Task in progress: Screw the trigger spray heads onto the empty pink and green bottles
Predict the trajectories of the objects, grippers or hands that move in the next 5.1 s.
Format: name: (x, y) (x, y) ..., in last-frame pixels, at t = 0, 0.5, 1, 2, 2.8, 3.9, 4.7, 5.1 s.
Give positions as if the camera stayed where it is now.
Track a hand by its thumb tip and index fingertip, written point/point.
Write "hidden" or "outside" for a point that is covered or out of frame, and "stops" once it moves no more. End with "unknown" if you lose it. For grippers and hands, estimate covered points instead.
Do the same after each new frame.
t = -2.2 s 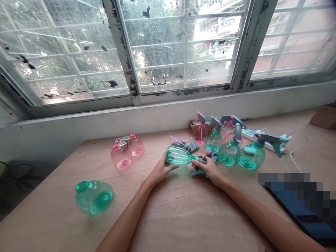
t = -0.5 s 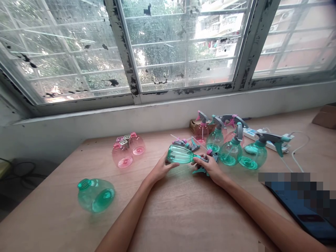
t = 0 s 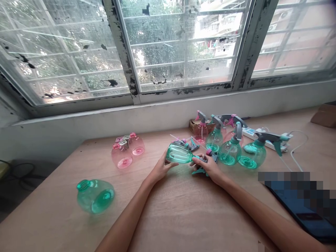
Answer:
green spray bottle with grey and teal trigger head: (182, 153) (183, 153) (184, 152) (183, 152) (181, 156) (175, 151) (186, 155) (189, 152)
left hand: (179, 163)/(175, 147) (177, 161)/(175, 146) (175, 159)/(173, 149) (176, 161)/(172, 150) (163, 144)/(176, 150) (161, 147)/(175, 147) (192, 170)/(181, 149) (187, 168)/(183, 156)
right hand: (193, 159)/(194, 160) (194, 158)/(195, 161) (195, 157)/(195, 160) (195, 157)/(196, 161) (190, 167)/(191, 160) (195, 162)/(187, 154) (189, 166)/(191, 146) (191, 161)/(195, 144)

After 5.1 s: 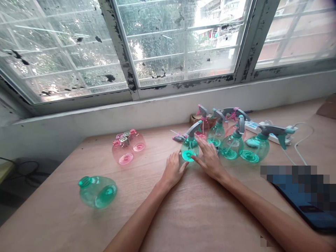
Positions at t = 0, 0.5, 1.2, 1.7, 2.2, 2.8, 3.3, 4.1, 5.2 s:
green spray bottle with grey and teal trigger head: (190, 147) (189, 149) (190, 148) (199, 147) (207, 143) (208, 140) stops
pink plastic bottle: (123, 153) (123, 153) (123, 153) (123, 153) (123, 153) (120, 153) (135, 146) (159, 146) (172, 151)
pink plastic bottle: (137, 141) (137, 141) (137, 141) (137, 141) (137, 141) (137, 141) (144, 138) stops
grey and pink trigger spray head: (217, 151) (215, 172) (212, 197) (204, 217) (205, 217) (205, 216) (205, 215) (181, 182) (199, 153)
left hand: (188, 163)/(184, 151) (189, 162)/(184, 148) (186, 161)/(183, 152) (185, 166)/(190, 155) (179, 162)/(182, 152) (135, 146)/(116, 141) (144, 145)/(127, 142) (163, 154)/(155, 139) (167, 157)/(166, 141)
right hand: (192, 156)/(196, 139) (195, 154)/(198, 146) (195, 162)/(205, 168) (189, 172)/(193, 177) (192, 163)/(186, 158) (189, 182)/(199, 182) (189, 185)/(203, 188) (180, 190)/(176, 177) (205, 148)/(195, 150)

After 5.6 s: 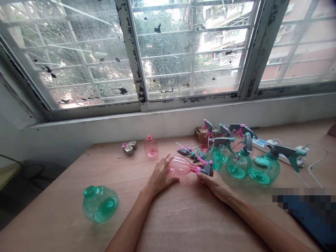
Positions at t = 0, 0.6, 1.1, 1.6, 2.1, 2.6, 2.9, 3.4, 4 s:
pink plastic bottle: (180, 167) (181, 167) (175, 161) stops
grey and pink trigger spray head: (206, 169) (207, 169) (201, 161) (202, 160) (202, 160) (203, 161) (202, 162) stops
left hand: (178, 178)/(174, 156) (181, 179)/(172, 161) (172, 165)/(165, 157) (175, 171)/(174, 156) (173, 166)/(171, 153) (175, 171)/(173, 154) (175, 174)/(172, 154) (175, 172)/(171, 153) (175, 170)/(174, 158)
right hand: (199, 172)/(197, 165) (196, 174)/(197, 172) (190, 165)/(192, 164) (192, 163)/(194, 164) (192, 163)/(194, 163) (193, 163)/(194, 164) (191, 164)/(193, 165) stops

